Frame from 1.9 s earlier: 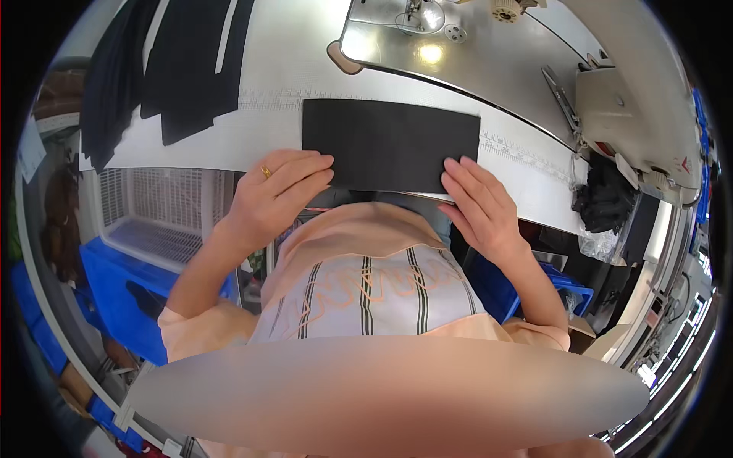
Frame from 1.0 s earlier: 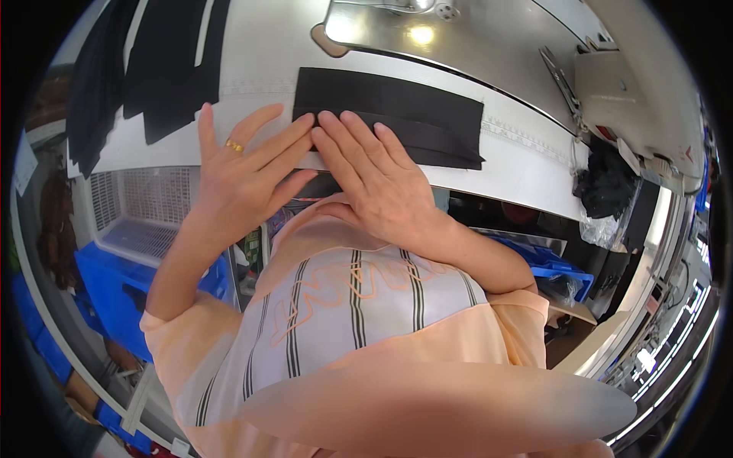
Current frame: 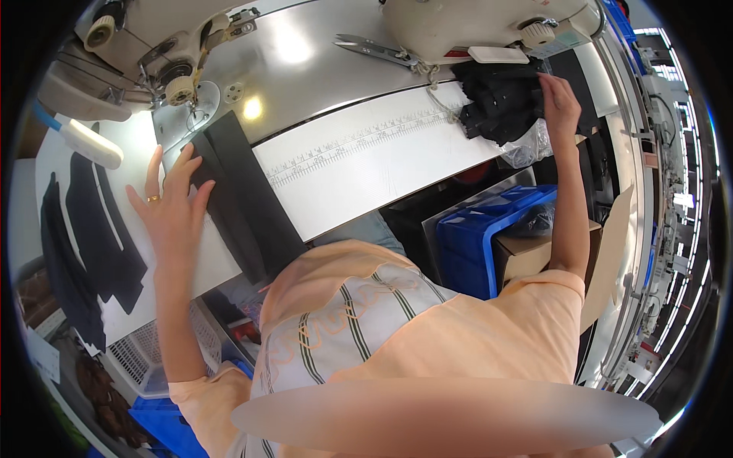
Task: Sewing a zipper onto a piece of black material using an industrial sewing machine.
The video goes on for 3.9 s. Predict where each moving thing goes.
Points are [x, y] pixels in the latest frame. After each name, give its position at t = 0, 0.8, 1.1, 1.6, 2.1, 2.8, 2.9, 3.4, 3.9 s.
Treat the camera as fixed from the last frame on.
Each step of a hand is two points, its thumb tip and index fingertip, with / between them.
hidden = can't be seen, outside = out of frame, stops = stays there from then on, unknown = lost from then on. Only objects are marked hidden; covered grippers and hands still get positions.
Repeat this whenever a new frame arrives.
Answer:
small black rectangular fabric piece: [246, 200] [268, 184] [270, 187] [272, 183] stops
left hand: [204, 184]/[193, 156] [229, 186]/[219, 155] [229, 189]/[224, 153] [220, 170]/[220, 150] [214, 165]/[217, 154] [218, 174]/[220, 159] [217, 175]/[219, 160] [221, 177]/[222, 161] [218, 167]/[215, 145]
right hand: [543, 79]/[541, 70] [262, 167]/[249, 165] [263, 169]/[247, 167] [256, 155]/[232, 131] [246, 147]/[227, 129] [257, 154]/[230, 137] stops

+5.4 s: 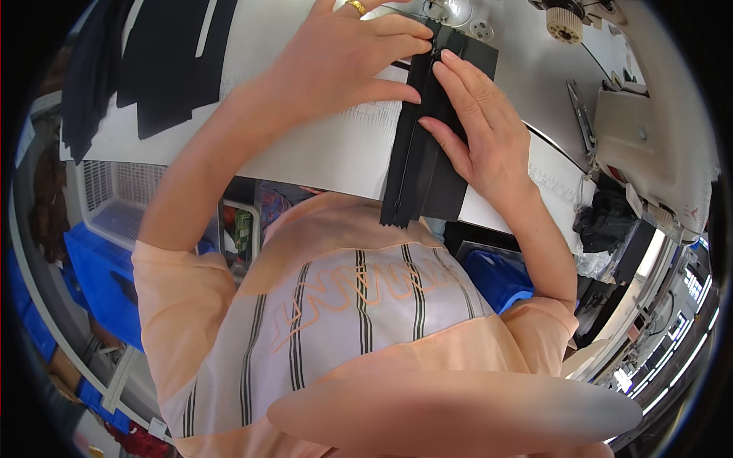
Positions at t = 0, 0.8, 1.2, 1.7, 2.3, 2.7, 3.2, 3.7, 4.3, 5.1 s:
small black rectangular fabric piece: [443, 128] [454, 120] [454, 119] [443, 126] [442, 127] [449, 136] [449, 138] [450, 136] [455, 131] [464, 123]
black zipper with metal teeth: [415, 124] [422, 121] [423, 119] [417, 117] [414, 117] [422, 127] [422, 129] [423, 128] [425, 124] [429, 114]
left hand: [405, 96]/[411, 50] [416, 96]/[421, 39] [416, 105]/[421, 39] [406, 98]/[421, 42] [405, 68]/[426, 33] outside [426, 3]/outside outside [284, 26]/outside outside
right hand: [428, 119]/[441, 70] [419, 209]/[423, 197] [417, 210]/[421, 200] [434, 90]/[444, 62] [433, 92]/[442, 65] [440, 105]/[450, 79] [441, 104]/[450, 76] [441, 103]/[451, 77] [449, 95]/[457, 71] [692, 241]/[691, 227]

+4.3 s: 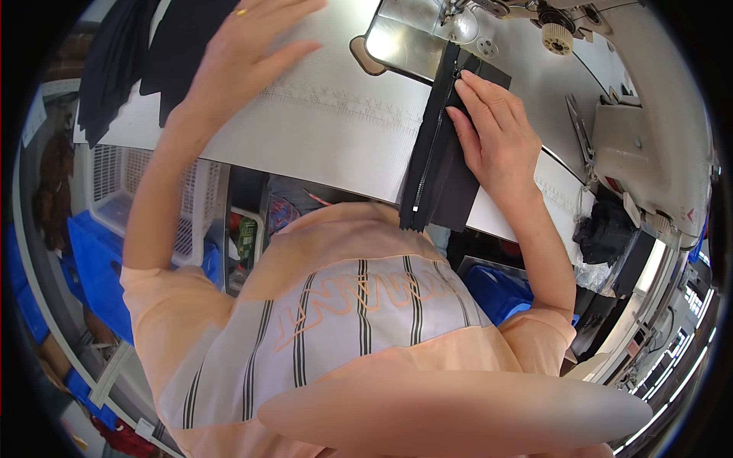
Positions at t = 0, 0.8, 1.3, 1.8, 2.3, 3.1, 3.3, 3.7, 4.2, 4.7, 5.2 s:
small black rectangular fabric piece: [460, 143] [469, 135] [469, 135] [469, 135] [469, 135] [465, 131] [467, 131] [469, 140] [479, 171] [495, 181] [465, 168]
black zipper with metal teeth: [433, 135] [437, 126] [437, 126] [437, 126] [437, 126] [440, 121] [443, 124] [443, 130] [458, 160] [473, 170] [441, 154]
large black fabric panel with slot: [183, 40] [183, 40] [183, 40] [183, 40] [183, 40] [196, 32] [196, 28] [208, 37] [300, 103] [365, 106] [374, 107]
left hand: [308, 34]/outside outside outside outside outside [216, 99]/[225, 70] [213, 90]/[224, 70] [234, 97]/[236, 86] [299, 196]/[312, 172] [369, 196]/[386, 177] [368, 208]/[384, 154]
right hand: [456, 108]/[464, 85] [691, 250]/[689, 237] [697, 243]/[696, 229] [698, 240]/[693, 230] [695, 252]/[693, 246] [452, 114]/[460, 82] [454, 114]/[462, 79] [459, 123]/[468, 88] [467, 155]/[485, 122] [483, 165]/[502, 134] [457, 148]/[477, 115]

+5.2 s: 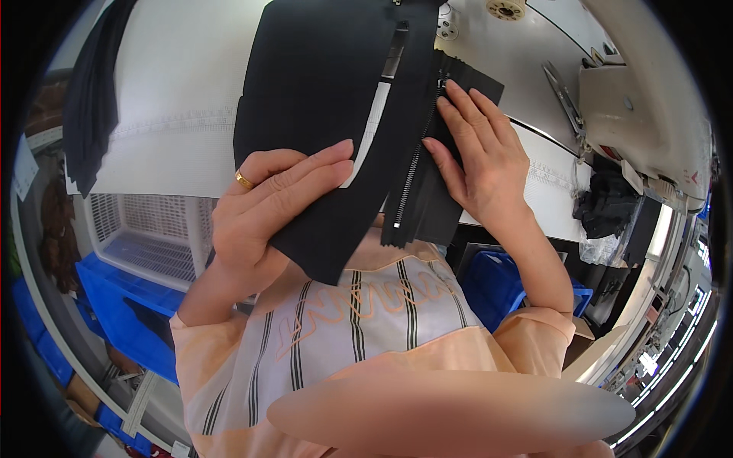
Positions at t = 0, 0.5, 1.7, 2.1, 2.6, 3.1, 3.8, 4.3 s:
small black rectangular fabric piece: [447, 158] [459, 148] [457, 150] [456, 143] [446, 147] [440, 152] [446, 154] [447, 154]
black zipper with metal teeth: [418, 149] [437, 140] [431, 138] [431, 136] [397, 88] [404, 113] [411, 114] [410, 118]
large black fabric panel with slot: [326, 120] [327, 112] [333, 121] [333, 121] [338, 129] [338, 125] [338, 126] [335, 136]
left hand: [341, 222]/[344, 166] [349, 232]/[371, 183] [427, 137]/[429, 84] [407, 190]/[424, 116] [337, 214]/[360, 179] [344, 210]/[367, 183] [350, 213]/[366, 191] [348, 215]/[361, 196]
right hand: [433, 140]/[447, 102] [444, 130]/[458, 91] [443, 132]/[457, 92] [444, 128]/[460, 90] [422, 125]/[436, 83] [428, 116]/[430, 75] [439, 126]/[430, 78] [433, 109]/[430, 69]

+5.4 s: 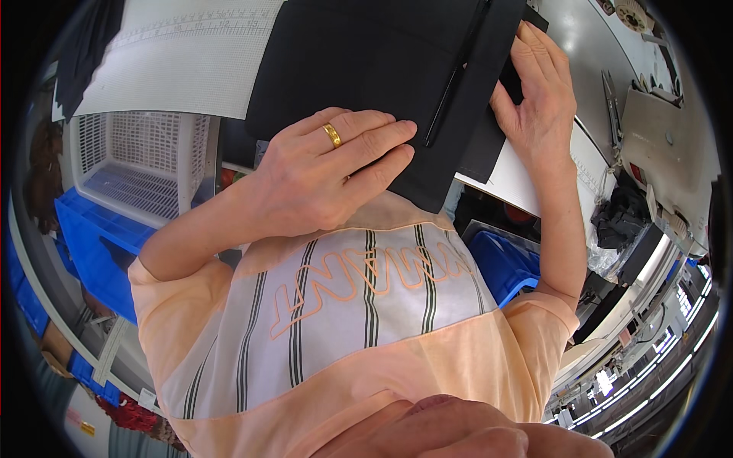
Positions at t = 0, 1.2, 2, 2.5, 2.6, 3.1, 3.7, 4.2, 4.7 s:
small black rectangular fabric piece: hidden [485, 120] [483, 113] [483, 116] [482, 116] [485, 101] [492, 88] [509, 66] [507, 67]
black zipper with metal teeth: hidden [454, 72] [455, 70] [457, 69] [455, 71] [453, 60] [457, 42] stops
large black fabric panel with slot: [384, 69] [382, 63] [387, 65] [388, 66] [388, 67] [383, 54] [388, 42] stops
left hand: [379, 164]/[400, 148] [374, 170]/[399, 147] [451, 7]/outside [455, 13]/outside [459, 22]/outside [451, 21]/outside [455, 6]/outside [464, 7]/outside [464, 11]/outside

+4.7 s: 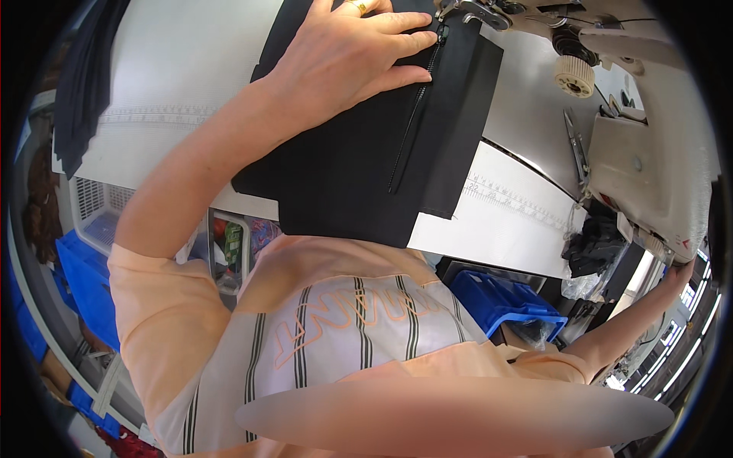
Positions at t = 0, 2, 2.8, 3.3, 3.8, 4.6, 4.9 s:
black zipper with metal teeth: [415, 110] [416, 111] [415, 105] [418, 111] [418, 112] [420, 101] [420, 93]
large black fabric panel with slot: [349, 114] [351, 110] [352, 104] [353, 111] [354, 114] [356, 101] [356, 97]
right hand: [693, 248]/[689, 240] [439, 68]/[451, 16] [570, 55]/[573, 52] [448, 76]/[456, 47] [442, 79]/[453, 51] [446, 70]/[454, 41] [449, 64]/[453, 35]

